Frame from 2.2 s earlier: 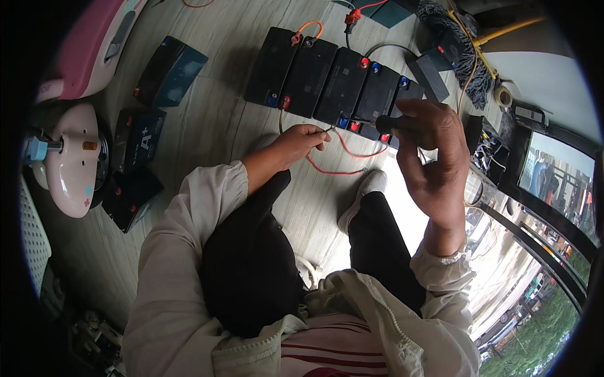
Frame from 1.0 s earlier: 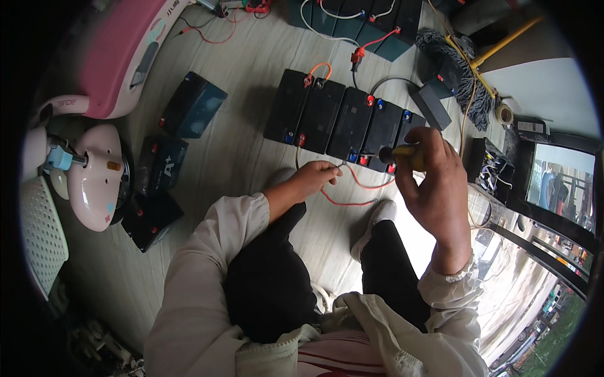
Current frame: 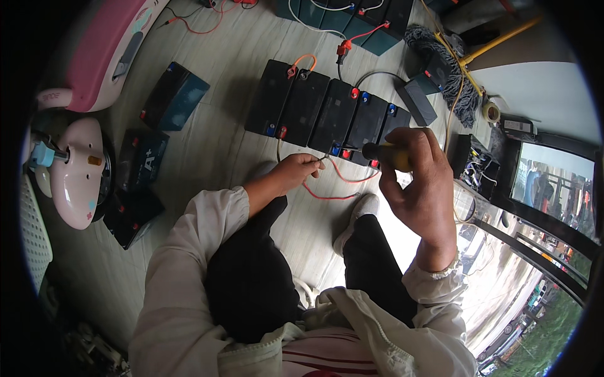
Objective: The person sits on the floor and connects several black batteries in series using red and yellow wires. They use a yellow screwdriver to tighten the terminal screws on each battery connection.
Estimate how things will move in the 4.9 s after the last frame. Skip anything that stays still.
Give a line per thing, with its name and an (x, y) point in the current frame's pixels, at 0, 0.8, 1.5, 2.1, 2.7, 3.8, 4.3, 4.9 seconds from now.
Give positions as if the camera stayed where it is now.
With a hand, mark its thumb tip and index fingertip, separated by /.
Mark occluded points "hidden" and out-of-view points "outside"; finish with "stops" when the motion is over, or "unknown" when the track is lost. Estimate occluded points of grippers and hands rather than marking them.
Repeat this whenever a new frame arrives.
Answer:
yellow jumper wire: (291, 168) (290, 163) (291, 164) (293, 165) (293, 166) (294, 167) (294, 168) (297, 179)
left hand: (319, 164)/(324, 169) (324, 161)/(328, 165) (324, 160)/(328, 166) (328, 158)/(331, 165) (327, 158)/(330, 164) (330, 156)/(331, 162) (331, 154)/(332, 160) (303, 134)/(306, 131)
right hand: (387, 163)/(394, 138) (383, 163)/(392, 132) (385, 163)/(392, 128) (382, 165)/(392, 134) (384, 175)/(394, 138) (395, 178)/(406, 153) (388, 172)/(394, 152) (364, 153)/(376, 132)

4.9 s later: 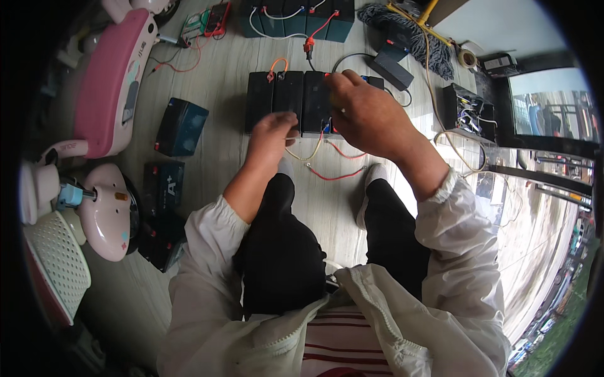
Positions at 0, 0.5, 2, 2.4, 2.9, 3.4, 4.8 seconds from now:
yellow and black screwdriver: (338, 106) (320, 114) (334, 108) (335, 109) stops
left hand: (290, 118)/(293, 116) (528, 254)/(532, 249) (532, 275)/(533, 264) (535, 278)/(534, 268) (536, 280)/(534, 271) (533, 280)/(536, 263) (535, 278)/(533, 269)
right hand: (332, 108)/(336, 90) (313, 102)/(330, 88) (334, 105)/(344, 85) (333, 106)/(343, 82) (339, 103)/(350, 80) stops

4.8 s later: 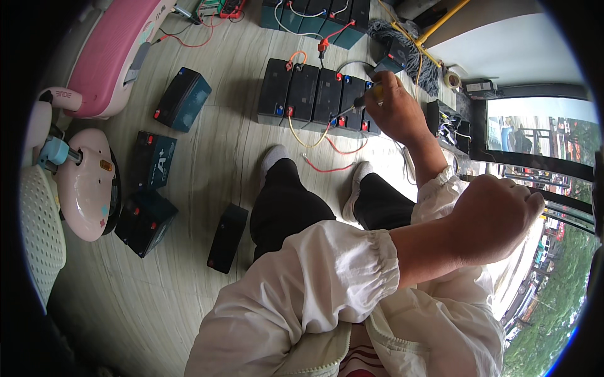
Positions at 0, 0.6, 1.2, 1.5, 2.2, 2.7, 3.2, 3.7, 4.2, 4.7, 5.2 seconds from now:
yellow and black screwdriver: (363, 100) (363, 100) (362, 101) (361, 99) (361, 100) (363, 102) (362, 103) (367, 102) (369, 92) (371, 81) (368, 78)
left hand: (522, 219)/(520, 210) (522, 219)/(520, 209) (521, 218)/(519, 210) (522, 219)/(520, 210) (522, 213)/(519, 206) (520, 212)/(520, 201) (520, 197)/(521, 190) (514, 194)/(515, 191) (405, 93)/(407, 98) (306, 180)/(313, 169) (296, 178)/(302, 170)
right hand: (367, 96)/(377, 83) (367, 96)/(379, 81) (367, 100)/(380, 89) (364, 97)/(374, 82) (366, 101)/(376, 86) (364, 101)/(381, 92) (363, 99)/(381, 91) (366, 98)/(384, 94) (363, 93)/(377, 90) (362, 89)/(379, 81) (364, 96)/(376, 82)

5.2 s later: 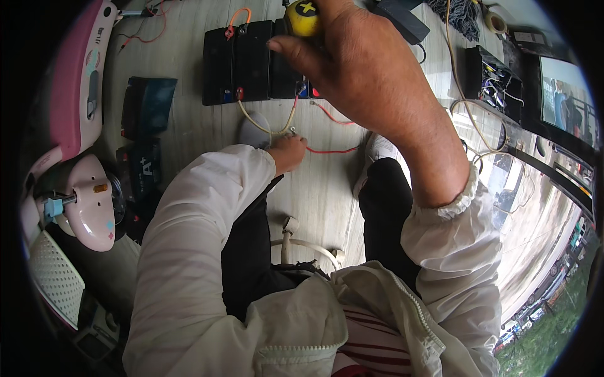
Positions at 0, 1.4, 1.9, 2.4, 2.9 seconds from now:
yellow and black screwdriver: (302, 24) (313, 28) (298, 27) outside outside
red jumper wire: (325, 152) (312, 150) (260, 118) (264, 106) (268, 109)
left hand: (291, 157)/(299, 145) (347, 145)/(358, 143) (251, 65)/(256, 57) (269, 50)/(275, 49) (276, 55)/(281, 53)
right hand: (297, 60)/(328, 24) (288, 51)/(320, 12) (269, 48)/(310, 15) outside outside

